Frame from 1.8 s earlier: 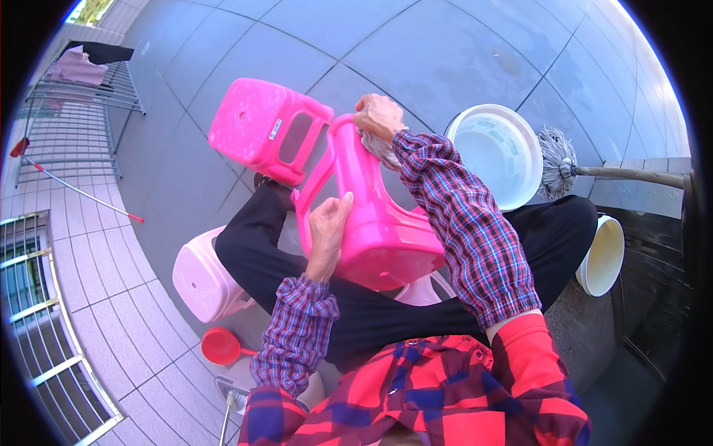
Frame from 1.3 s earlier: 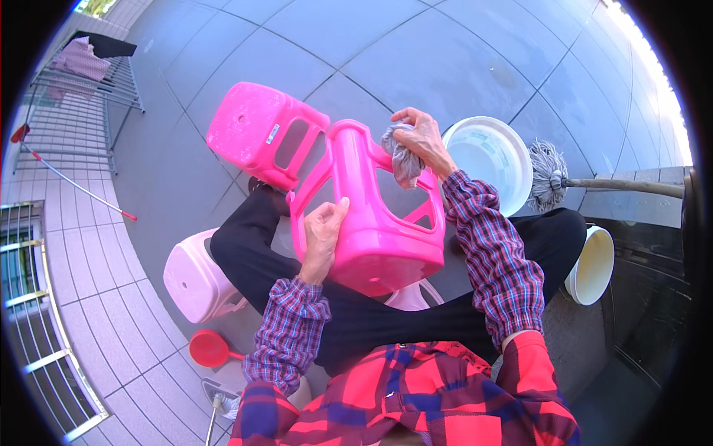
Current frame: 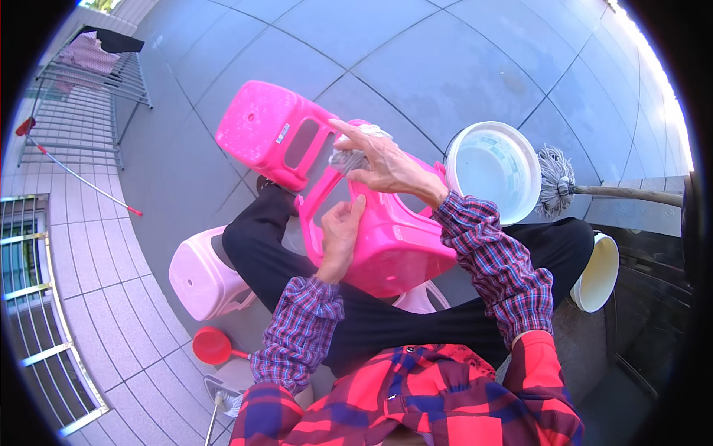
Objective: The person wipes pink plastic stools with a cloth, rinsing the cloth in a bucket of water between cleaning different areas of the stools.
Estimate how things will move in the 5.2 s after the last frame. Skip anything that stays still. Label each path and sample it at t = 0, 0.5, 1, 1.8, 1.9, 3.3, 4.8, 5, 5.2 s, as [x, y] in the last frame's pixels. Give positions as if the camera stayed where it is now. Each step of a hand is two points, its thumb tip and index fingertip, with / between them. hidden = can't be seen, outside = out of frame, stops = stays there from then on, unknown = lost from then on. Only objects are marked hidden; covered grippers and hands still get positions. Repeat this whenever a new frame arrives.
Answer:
bright pink plastic stool: [379, 220] [372, 222] [374, 215] [363, 228] [365, 226] [367, 225] [429, 209] [428, 206] [424, 204]
gray cleaning cloth: [352, 154] [344, 130] [424, 173] [420, 213] [418, 216] hidden [483, 172] [492, 189] [486, 175]
left hand: [362, 199]/[365, 212] [364, 200]/[367, 214] [309, 196]/[316, 204] [286, 196]/[296, 203] [292, 196]/[295, 199] [383, 231]/[375, 236] [433, 212]/[420, 212] [418, 197]/[406, 200] [413, 185]/[404, 191]
right hand: [356, 167]/[341, 138] [346, 150]/[342, 126] [427, 179]/[422, 162] [424, 203]/[418, 199] [420, 206]/[417, 200] [394, 168]/[398, 153] [489, 167]/[488, 163] [495, 173]/[499, 169] [489, 165]/[494, 160]

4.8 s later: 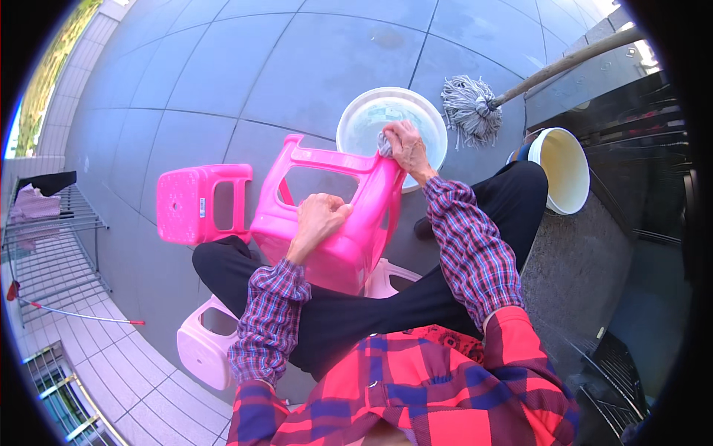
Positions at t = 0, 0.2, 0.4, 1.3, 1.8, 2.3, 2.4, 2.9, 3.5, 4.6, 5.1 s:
bright pink plastic stool: [329, 214] [322, 213] [317, 213] [298, 228] [289, 230] [299, 231] [298, 235] [287, 231] stops
gray cleaning cloth: [385, 144] [410, 151] [390, 144] [392, 168] [390, 166] [401, 158] [398, 157] [403, 162] [386, 127] [414, 139] [385, 139]
left hand: [347, 209]/[339, 215] [326, 205]/[321, 212] [317, 196]/[315, 204] [241, 212]/[249, 215] [226, 213]/[236, 211] [239, 226]/[248, 226] [234, 225]/[240, 225] [256, 189]/[248, 178] [374, 158]/[375, 144] [386, 138]/[369, 144] [380, 131]/[394, 127]
right hand: [389, 135]/[387, 132] [404, 136]/[407, 129] [387, 135]/[391, 126] [394, 160]/[392, 151] [389, 163]/[386, 153] [412, 141]/[416, 143] [406, 144]/[412, 141] [405, 140]/[404, 139] [405, 99]/[399, 106] [412, 140]/[408, 138] [380, 131]/[381, 130]

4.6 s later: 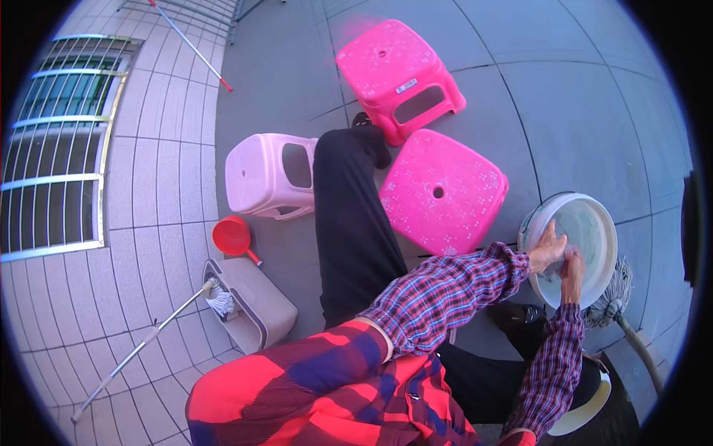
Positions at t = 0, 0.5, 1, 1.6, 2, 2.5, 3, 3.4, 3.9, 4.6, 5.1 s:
gray cleaning cloth: [566, 256] [563, 236] [555, 247] [565, 247] [579, 252] [578, 231] [586, 244] [579, 244] [579, 239] [547, 232] [556, 217]
left hand: [562, 236]/[547, 217] [565, 225]/[571, 235] [567, 240]/[552, 217] [569, 216]/[573, 230] [585, 219]/[580, 233] [585, 217]/[580, 205] [588, 253]/[602, 246] [581, 234]/[583, 218] [573, 260]/[572, 247] [541, 242]/[543, 231] [539, 229]/[558, 210]
right hand: [563, 252]/[561, 245] [571, 234]/[571, 233] [565, 260]/[564, 261] [584, 235]/[585, 234] [604, 238]/[589, 222] [593, 227]/[584, 223] [581, 235]/[581, 220] [599, 226]/[598, 210] [595, 217]/[591, 207] [565, 221]/[563, 217] [565, 205]/[561, 203]

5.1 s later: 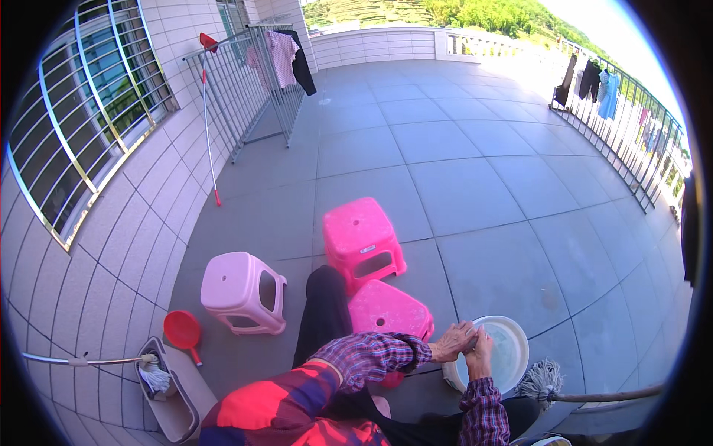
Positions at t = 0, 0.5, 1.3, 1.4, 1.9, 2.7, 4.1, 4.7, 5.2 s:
bright pink plastic stool: [390, 318] [390, 318] [390, 318] [390, 318] [390, 318] [390, 318] [389, 327] [390, 328] [408, 326]
gray cleaning cloth: [472, 338] [427, 345] [402, 292] [400, 291] [413, 317] [398, 310] [410, 320] [417, 317] [396, 313]
left hand: [459, 349]/[473, 331] [422, 332]/[430, 337] [380, 277]/[403, 270] [380, 276]/[403, 270] [399, 287]/[412, 283] [376, 284]/[381, 255] [354, 289]/[347, 298] [370, 307]/[367, 314] [382, 299]/[394, 305]
right hand: [480, 328]/[477, 328] [433, 348]/[438, 330] [435, 348]/[437, 338] [436, 349]/[438, 339] [436, 343]/[437, 340] [436, 320]/[431, 320] [420, 343]/[416, 330] [425, 341]/[426, 324] [391, 332]/[385, 311]

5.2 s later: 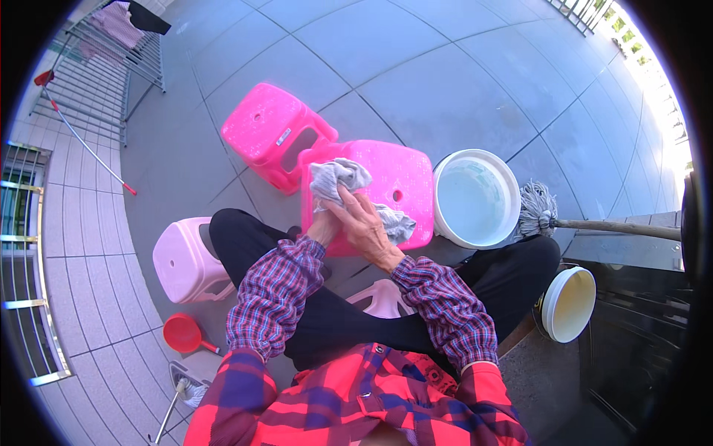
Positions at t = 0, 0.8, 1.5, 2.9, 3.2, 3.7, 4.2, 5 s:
bright pink plastic stool: [373, 195] [163, 121] [192, 169] [185, 176] [171, 145] [288, 85] [318, 92] [293, 104]
gray cleaning cloth: [351, 192] [414, 180] [408, 242] [397, 221] [383, 164] [348, 163] [375, 165] [362, 171]
left hand: [329, 180]/[346, 180] [148, 185]/[151, 161] [178, 207]/[183, 200] [157, 190]/[169, 186] [144, 201]/[155, 179] [224, 131]/[245, 113] [243, 129]/[270, 113] [247, 117]/[264, 103]
right hand: [356, 216]/[336, 197] [441, 163]/[434, 154] [428, 227]/[421, 224] [423, 214]/[420, 200] [397, 177]/[402, 154] [333, 167]/[344, 153] [363, 169]/[376, 157] [352, 181]/[362, 173]

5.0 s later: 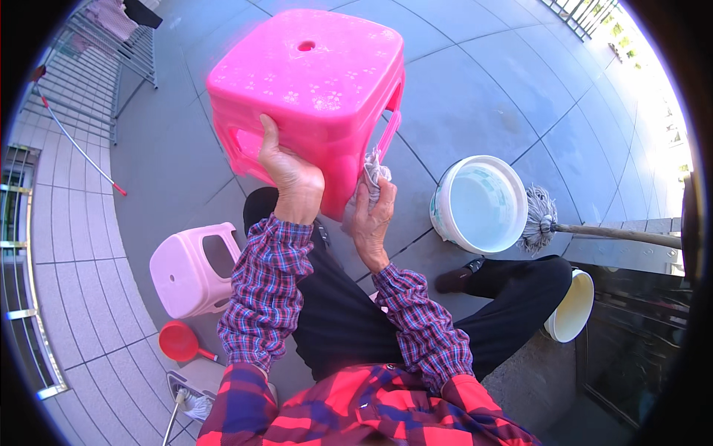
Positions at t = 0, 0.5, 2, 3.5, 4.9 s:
bright pink plastic stool: [309, 103] [328, 108] [167, 168] [201, 172] [201, 172]
bright pink plastic stool: [233, 134] [233, 134] [233, 134] [336, 144] [361, 171]
gray cleaning cloth: [374, 176] [393, 162] [407, 256] [420, 225] [415, 157]
left hand: [258, 114]/[275, 100] [273, 116]/[298, 102] [146, 194]/[154, 182] [321, 139]/[315, 156] [312, 187]/[314, 181]
right hand: [364, 186]/[374, 178] [367, 171]/[386, 154] [404, 253]/[404, 241] [433, 225]/[439, 205] [419, 153]/[422, 150]

